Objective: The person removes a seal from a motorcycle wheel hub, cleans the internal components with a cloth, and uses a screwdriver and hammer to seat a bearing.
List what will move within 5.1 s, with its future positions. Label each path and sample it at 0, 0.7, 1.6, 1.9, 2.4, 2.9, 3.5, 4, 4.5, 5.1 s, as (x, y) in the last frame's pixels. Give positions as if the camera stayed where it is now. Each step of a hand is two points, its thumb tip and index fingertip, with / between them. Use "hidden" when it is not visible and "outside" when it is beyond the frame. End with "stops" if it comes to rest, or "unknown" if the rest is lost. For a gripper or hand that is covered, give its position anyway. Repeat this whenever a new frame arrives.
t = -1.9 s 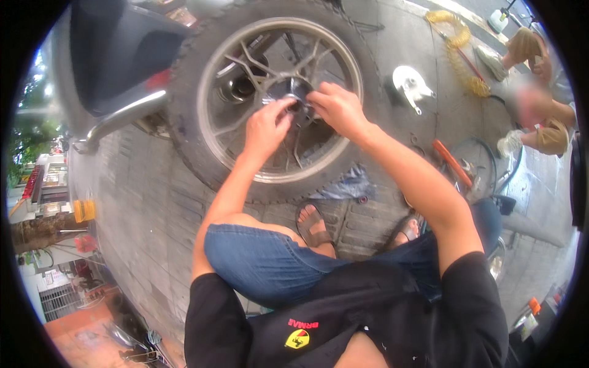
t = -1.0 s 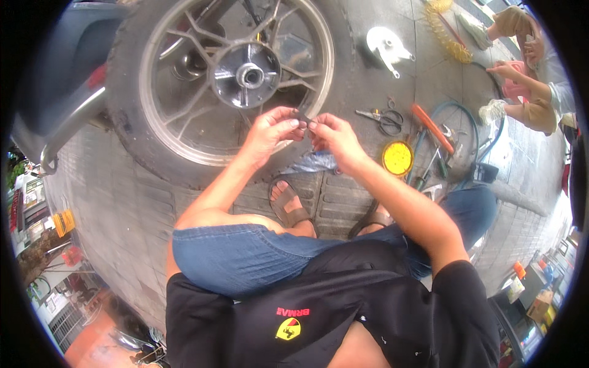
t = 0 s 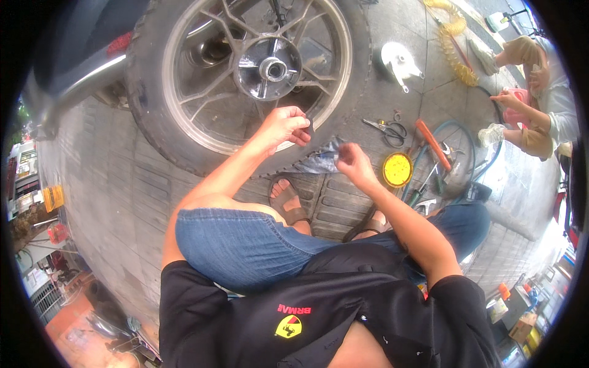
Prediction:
black rubber seal strip: (310, 126) (320, 131) (312, 114) (316, 108) (315, 119) (319, 118) (314, 111) (312, 114) (311, 119) (270, 89)
small metal bearing: (333, 162) (324, 130) (315, 120) (319, 118) (320, 113) (327, 112) (320, 113) (321, 118) (325, 111) (328, 146)
left hand: (307, 119)/(307, 122) (315, 121)/(319, 118) (302, 117)/(304, 108) (306, 114)/(308, 108) (308, 116)/(310, 109) (310, 109)/(315, 105) (309, 110)/(311, 105) (306, 114)/(307, 107) (305, 106)/(306, 103) (258, 87)/(260, 81)
right hand: (337, 164)/(340, 150) (326, 141)/(327, 120) (320, 134)/(320, 111) (322, 131)/(329, 99) (322, 130)/(326, 103) (325, 124)/(330, 107) (321, 127)/(326, 107) (319, 135)/(326, 109) (328, 116)/(326, 110) (333, 179)/(334, 167)

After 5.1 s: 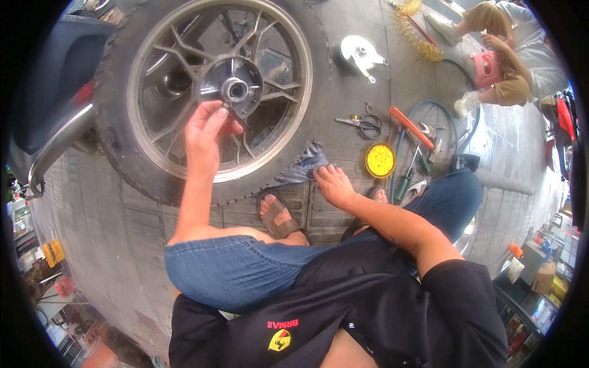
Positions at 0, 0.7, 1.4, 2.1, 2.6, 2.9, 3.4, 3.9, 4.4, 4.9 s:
black rubber seal strip: (234, 111) (234, 117) (244, 103) (251, 93) (249, 102) (243, 97) (244, 103) (236, 94) (233, 91) (245, 90)
small metal bearing: (304, 155) (311, 175) stops
left hand: (222, 112)/(222, 105) (223, 114)/(223, 111) (234, 99)/(234, 96) (240, 109)/(236, 87) (244, 110)/(243, 102) (242, 112)/(241, 103) (234, 115)/(234, 107) (224, 117)/(225, 94) (230, 108)/(232, 98) (238, 105)/(237, 96)
right hand: (318, 184)/(316, 172) (315, 158)/(320, 152) (266, 99)/(266, 104) (270, 91)/(266, 90) (256, 106)/(258, 101) (253, 108)/(250, 103) (256, 104)/(249, 90) (262, 94)/(257, 91) (252, 96)/(250, 94) (260, 87)/(262, 74)

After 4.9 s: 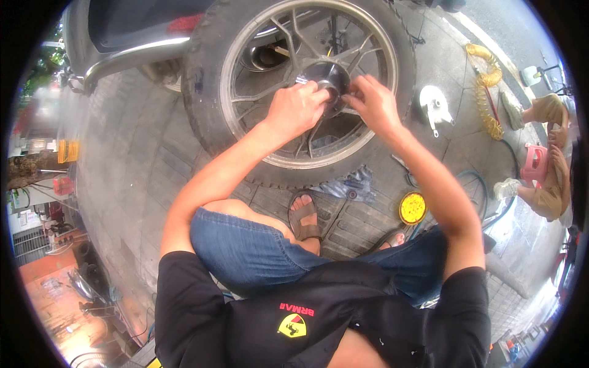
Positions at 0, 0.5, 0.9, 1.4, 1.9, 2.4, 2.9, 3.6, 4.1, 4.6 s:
left hand: (323, 106)/(325, 98) (325, 107)/(329, 99) (324, 107)/(328, 100) (324, 107)/(325, 102) (325, 99)/(330, 90) (322, 98)/(328, 88) (318, 99)/(326, 88) (320, 88)/(326, 78) (324, 92)/(328, 85) (318, 95)/(324, 82)
right hand: (347, 100)/(353, 89) (346, 93)/(348, 95) (342, 93)/(347, 91) (339, 97)/(341, 92) (340, 97)/(342, 93) (340, 97)/(341, 92) (335, 94)/(338, 91) stops

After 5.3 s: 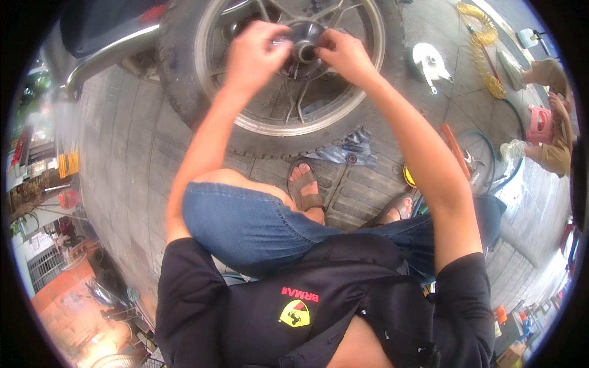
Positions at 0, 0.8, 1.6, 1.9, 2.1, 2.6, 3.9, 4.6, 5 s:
left hand: (287, 43)/(285, 30) (292, 88)/(294, 56) (307, 75)/(300, 58) (311, 73)/(298, 58) (320, 73)/(302, 58) (322, 72)/(302, 57) (318, 80)/(297, 57) (311, 76)/(295, 56) (319, 81)/(304, 58)
right hand: (316, 51)/(320, 44) (317, 58)/(318, 51) (310, 53)/(310, 47) (308, 52)/(311, 46) (313, 52)/(314, 46) (313, 51)/(313, 48) (350, 46)/(348, 48) (346, 153)/(346, 145) (367, 139)/(358, 133)

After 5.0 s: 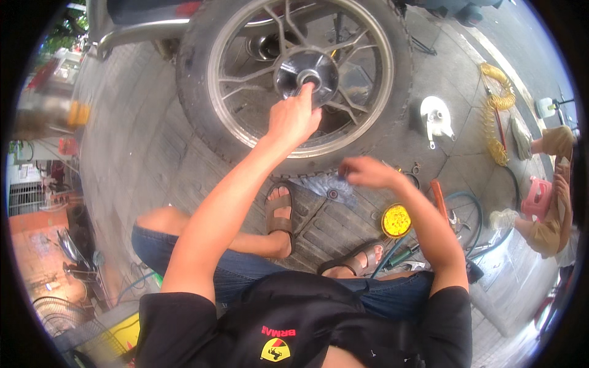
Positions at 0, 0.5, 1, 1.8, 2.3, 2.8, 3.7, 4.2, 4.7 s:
blue-handled screwdriver: (344, 172) (340, 97) (329, 104) (324, 102) (323, 97) (326, 103) (328, 110) (329, 115) (334, 110)
left hand: (311, 112)/(303, 88) (323, 102)/(309, 83) (319, 103)/(306, 85) (315, 102)/(307, 88) (316, 102)/(305, 85) (317, 106)/(308, 86) (295, 108)/(311, 88) (186, 44)/(180, 28) (216, 19)/outside
right hand: (346, 178)/(339, 171) (353, 104)/(348, 97) (330, 108)/(331, 105) (324, 105)/(328, 101) (323, 99)/(327, 94) (326, 107)/(326, 109) (327, 108)/(324, 110) (333, 120)/(330, 111) (321, 115)/(323, 103)

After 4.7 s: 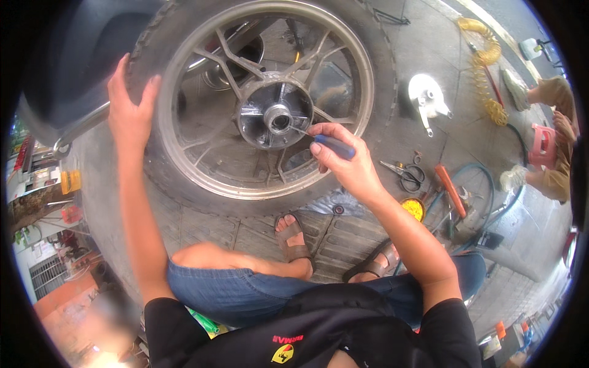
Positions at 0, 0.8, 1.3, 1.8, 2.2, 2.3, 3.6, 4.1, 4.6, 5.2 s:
motorcycle wheel with tire: (272, 109) (271, 109) (271, 110) (276, 107) (321, 95) (334, 95) (349, 126) (361, 129) (359, 89) (366, 85)
blue-handled screwdriver: (324, 142) (315, 140) (317, 139) (353, 140) (395, 110) (408, 108) (359, 116) (393, 112) (406, 126) (397, 120)
left hand: (156, 76)/(128, 55) (148, 83)/(118, 65) (151, 84)/(121, 64) (140, 160)/(138, 153) (153, 175)/(121, 116) (178, 182)/(117, 100) (169, 224)/(79, 115) (207, 275)/(78, 127) outside outside
right hand: (310, 155)/(309, 135) (304, 143)/(307, 135) (307, 142)/(308, 135) (342, 141)/(341, 135) (386, 102)/(382, 102) (401, 98)/(396, 99) (352, 113)/(339, 108) (384, 102)/(373, 106) (395, 122)/(393, 114) (388, 118)/(390, 109)

